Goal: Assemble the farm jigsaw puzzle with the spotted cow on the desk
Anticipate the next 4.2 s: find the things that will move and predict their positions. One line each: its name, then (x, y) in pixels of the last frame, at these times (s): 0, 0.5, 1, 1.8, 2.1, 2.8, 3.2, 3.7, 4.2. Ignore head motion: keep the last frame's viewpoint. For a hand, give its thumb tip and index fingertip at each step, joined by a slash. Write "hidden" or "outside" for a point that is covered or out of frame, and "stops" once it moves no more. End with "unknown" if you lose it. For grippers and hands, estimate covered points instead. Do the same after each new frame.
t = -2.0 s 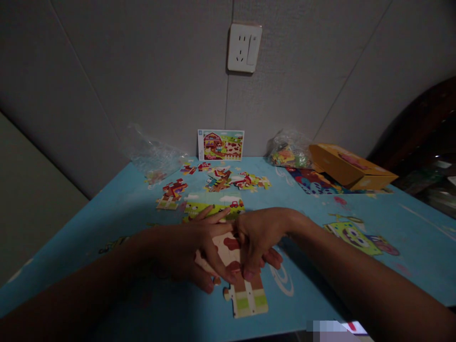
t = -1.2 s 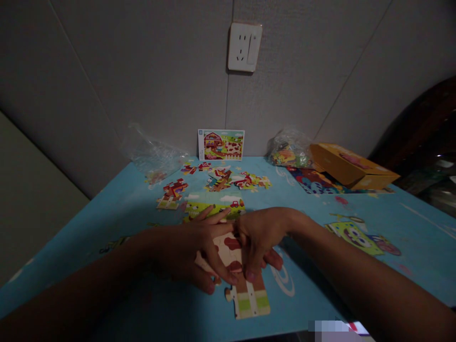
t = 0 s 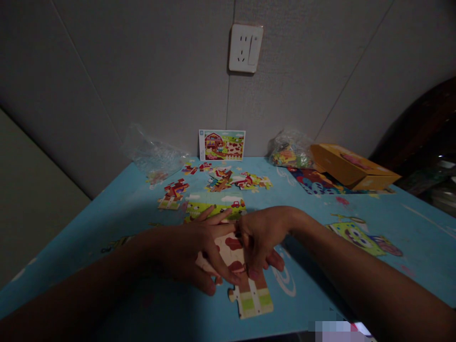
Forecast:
left hand: (217, 309)/(240, 286) (214, 309)/(239, 288) (214, 312)/(240, 290) (215, 313)/(240, 289) (215, 310)/(241, 290) (212, 294)/(243, 288) (211, 283)/(242, 280) (217, 282)/(241, 275) (217, 283)/(244, 264)
right hand: (258, 296)/(262, 271) (260, 296)/(261, 273) (256, 296)/(261, 274) (253, 298)/(254, 277) (265, 300)/(270, 275) (256, 297)/(272, 275) (250, 289)/(264, 273) stops

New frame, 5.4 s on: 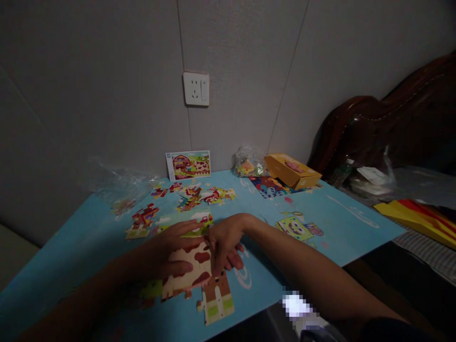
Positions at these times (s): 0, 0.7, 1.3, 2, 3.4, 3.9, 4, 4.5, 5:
red barn puzzle piece with window: (145, 216) (145, 216) (145, 216) (145, 214) (188, 208) (191, 209) (191, 207) (189, 209) (186, 211)
left hand: (187, 266)/(205, 241) (191, 253)/(200, 225) (199, 257)/(200, 226) (151, 213)/(135, 214) (155, 209)/(159, 205) unknown
right hand: (214, 286)/(228, 272) (200, 234)/(204, 235) (202, 232)/(208, 235) (206, 208)/(209, 214) (189, 206)/(197, 213) (191, 206)/(198, 214) (192, 206)/(197, 213) (192, 202)/(198, 211) (188, 207)/(197, 217)

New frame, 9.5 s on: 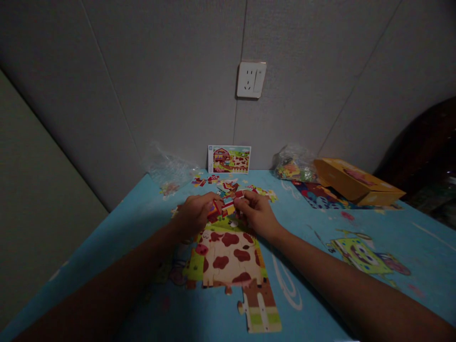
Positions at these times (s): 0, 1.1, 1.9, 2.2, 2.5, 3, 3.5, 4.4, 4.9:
red barn puzzle piece with window: (224, 206) (223, 200) (253, 191) stops
edge puzzle piece with white fence posts: (176, 211) (176, 211) (182, 212) (183, 212) (189, 213) (209, 205) (222, 210) (224, 265) (229, 305)
left hand: (214, 201)/(222, 207) (224, 206)/(220, 206) (193, 201)/(194, 190) (188, 215)/(185, 205) (192, 212)/(183, 214) (211, 209)/(207, 204) (220, 211)/(222, 201) (222, 265)/(219, 248) (215, 299)/(212, 284)
right hand: (232, 198)/(238, 209) (232, 197)/(235, 204) (261, 186)/(260, 183) (259, 186)/(267, 178) (240, 192)/(238, 188) (222, 208)/(221, 206) (224, 207)/(230, 215) (229, 256)/(240, 256) (234, 293)/(243, 292)

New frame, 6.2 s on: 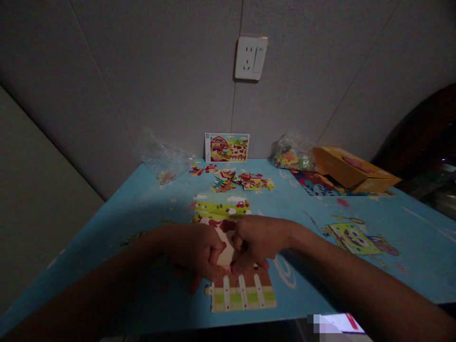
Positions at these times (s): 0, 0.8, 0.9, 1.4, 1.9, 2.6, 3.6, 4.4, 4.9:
puzzle piece with blue-clothed figure: (223, 186) (223, 186) (223, 186) (223, 186) (223, 186) (223, 184) (231, 179) stops
left hand: (215, 281)/(202, 282) (191, 182)/(189, 185) (191, 185)/(191, 186) (211, 189)/(205, 183) (218, 189)/(214, 185) (224, 187)/(217, 183) (226, 187)/(224, 173) (223, 184)/(224, 171) (223, 185)/(219, 178)
right hand: (237, 276)/(252, 270) (221, 224)/(243, 227) (219, 223)/(241, 228) (221, 222)/(240, 227) (222, 221)/(238, 227) (220, 219)/(236, 226) unknown

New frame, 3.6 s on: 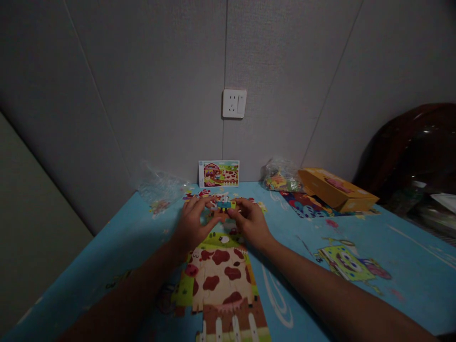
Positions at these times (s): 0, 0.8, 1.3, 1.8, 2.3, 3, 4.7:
puzzle piece with blue-clothed figure: (223, 206) (222, 207) (222, 206) (222, 202) (223, 200) (240, 190) hidden
left hand: (218, 215)/(216, 200) (215, 212)/(215, 198) (215, 213)/(212, 206) (216, 210)/(212, 202) (216, 209)/(211, 201) (210, 203)/(206, 195) (221, 216)/(219, 199)

